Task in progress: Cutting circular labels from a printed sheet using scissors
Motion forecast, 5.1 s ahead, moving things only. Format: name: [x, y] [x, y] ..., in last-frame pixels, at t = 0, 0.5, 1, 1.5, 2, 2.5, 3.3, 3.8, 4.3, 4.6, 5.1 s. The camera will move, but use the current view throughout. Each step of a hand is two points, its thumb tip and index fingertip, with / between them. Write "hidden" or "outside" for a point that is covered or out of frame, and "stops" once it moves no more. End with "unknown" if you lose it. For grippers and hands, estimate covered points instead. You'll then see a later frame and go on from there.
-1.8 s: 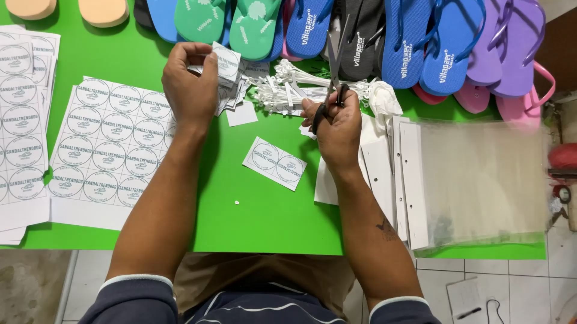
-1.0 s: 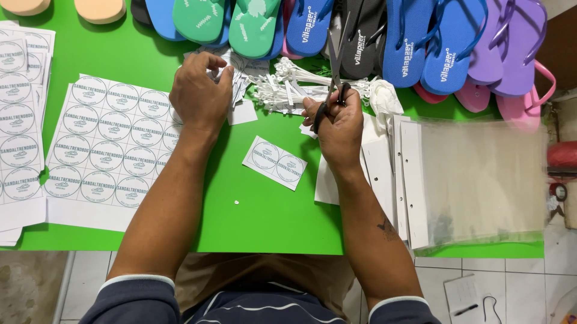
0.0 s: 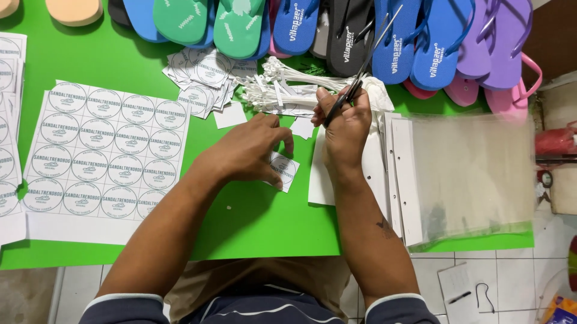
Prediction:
black-handled scissors: [355, 84] [345, 79] [372, 85] [368, 82] [368, 83] [356, 84] [271, 119] [276, 116] stops
printed paper label piece: [272, 167] [271, 140] [298, 91] [291, 82] [291, 84] [270, 65] [253, 55] [264, 65] stops
left hand: [278, 190]/[286, 154] [286, 144]/[285, 112] [285, 103]/[274, 89] [278, 90]/[271, 88] [284, 94]/[278, 95] [265, 77]/[261, 80] [251, 66]/[250, 69] [264, 73]/[261, 74] stops
right hand: [322, 89]/[340, 93] [314, 85]/[318, 94] [332, 84]/[353, 92] [327, 88]/[349, 92] [328, 88]/[348, 92] [345, 90]/[303, 96] [261, 141]/[268, 169] [262, 138]/[269, 163] stops

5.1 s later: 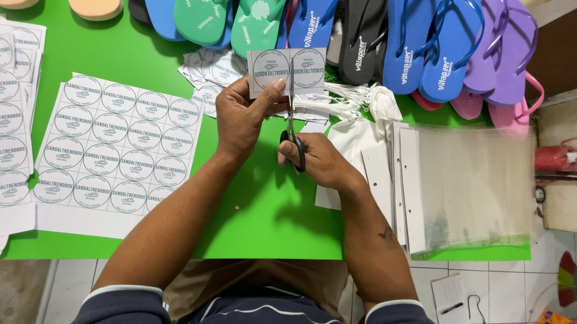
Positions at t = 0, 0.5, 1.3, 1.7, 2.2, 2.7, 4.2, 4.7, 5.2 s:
printed paper label piece: [286, 72] [285, 71] [282, 70] [281, 70] [280, 70] [275, 71] [271, 77] stops
left hand: [284, 80]/[281, 80] [283, 79]/[280, 79] [283, 78]/[278, 80] [281, 78]/[278, 79] [282, 77]/[279, 77] [270, 67]/[271, 72] [266, 68]/[263, 76] stops
right hand: [280, 138]/[280, 164] [279, 137]/[280, 165] [278, 137]/[282, 164] [276, 138]/[283, 165] [275, 138]/[283, 166] [273, 141]/[284, 167] stops

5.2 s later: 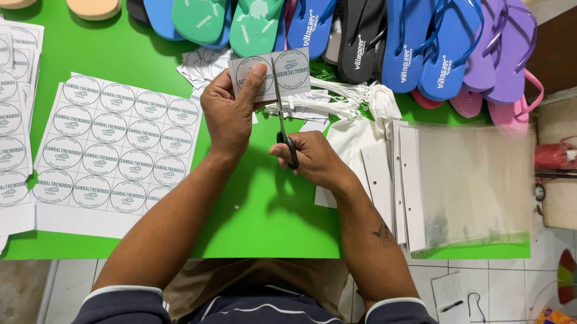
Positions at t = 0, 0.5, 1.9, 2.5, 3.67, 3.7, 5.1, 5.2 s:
black-handled scissors: [280, 115] [284, 115] [282, 125] [369, 91] [390, 97] [389, 97] [373, 105] [374, 108]
printed paper label piece: [270, 76] [275, 79] [259, 92] [280, 102] [286, 85] [288, 87] [304, 98] [304, 99]
left hand: [263, 64]/[262, 72] [271, 70]/[266, 76] [270, 81]/[265, 88] [293, 95]/[283, 106] [285, 86]/[280, 88] [286, 87]/[281, 88] [306, 104]/[300, 109] [308, 107]/[302, 111]
right hand: [270, 144]/[282, 166] [271, 141]/[281, 164] [273, 133]/[282, 170] [370, 96]/[315, 105] [371, 95]/[335, 98] [368, 94]/[334, 99] [320, 104]/[341, 95] [322, 103]/[343, 94]

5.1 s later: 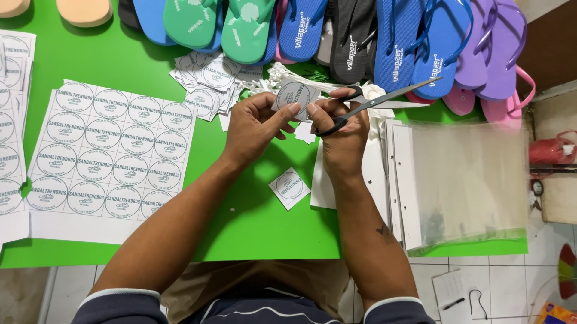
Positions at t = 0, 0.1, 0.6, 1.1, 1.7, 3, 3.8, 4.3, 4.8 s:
black-handled scissors: [365, 104] [366, 107] [316, 99] [286, 118] [286, 118] [285, 118] [284, 116] stops
printed paper label piece: [296, 99] [296, 100] [271, 76] [266, 76] [268, 78] [266, 78] [264, 77] stops
left hand: [298, 105]/[292, 110] [300, 108]/[294, 112] [275, 83]/[272, 92] [271, 80]/[269, 91] [275, 83]/[271, 92] [274, 82]/[270, 91] [270, 82]/[267, 89] stops
right hand: [312, 104]/[333, 95] [314, 103]/[335, 94] [302, 114]/[282, 123] [276, 140]/[273, 162] [276, 139]/[275, 163] [274, 138]/[276, 163] [272, 137]/[274, 162] stops

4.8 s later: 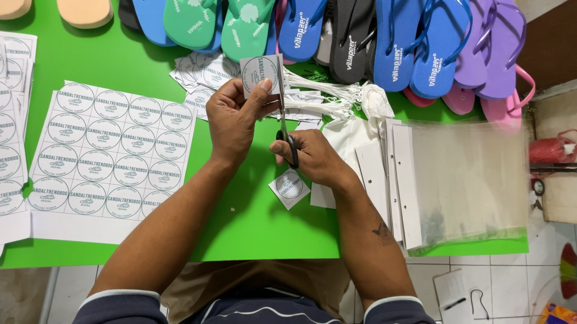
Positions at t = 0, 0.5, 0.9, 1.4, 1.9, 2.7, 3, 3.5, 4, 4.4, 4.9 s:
black-handled scissors: [283, 113] [283, 113] [282, 113] [276, 117] [274, 117] [276, 118] [276, 117] [276, 117] [297, 109] [357, 99] [358, 95]
printed paper label piece: [261, 76] [260, 75] [259, 76] [249, 82] [248, 83] [250, 84] [250, 83] [251, 84] [258, 87] [280, 102] [289, 100]
left hand: [267, 82]/[264, 93] [266, 83]/[263, 92] [266, 83]/[263, 92] [256, 72]/[255, 83] [254, 73]/[252, 84] [257, 76]/[255, 85] [258, 75]/[255, 84] [257, 76]/[255, 85] [266, 81]/[264, 90] [292, 106]/[286, 102] [291, 109]/[284, 112]
right hand: [269, 137]/[277, 164] [269, 138]/[277, 164] [268, 139]/[278, 164] [264, 145]/[277, 167] [263, 145]/[277, 166] [264, 145]/[276, 165] [265, 145]/[276, 166] [263, 145]/[276, 166] [285, 123]/[277, 151] [300, 110]/[317, 103] [304, 108]/[328, 102]

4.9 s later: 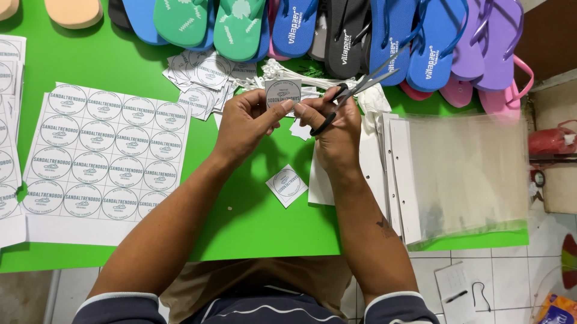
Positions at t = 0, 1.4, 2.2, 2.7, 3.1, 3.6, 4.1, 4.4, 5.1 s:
black-handled scissors: [353, 90] [282, 117] [282, 116] [283, 115] [281, 114] [281, 113] [281, 112] [280, 111] [300, 105]
printed paper label piece: [283, 96] [260, 75] [260, 75] [258, 74] [257, 74] [256, 74] [255, 73] [254, 73] [259, 75]
left hand: [285, 106]/[279, 109] [270, 84]/[266, 90] stops
right hand: [299, 104]/[323, 97] [271, 139]/[274, 162] [270, 137]/[277, 164] [269, 137]/[275, 164] [268, 137]/[276, 166] [267, 137]/[277, 164] [267, 139]/[277, 164] [266, 139]/[277, 165] [287, 125]/[272, 141]

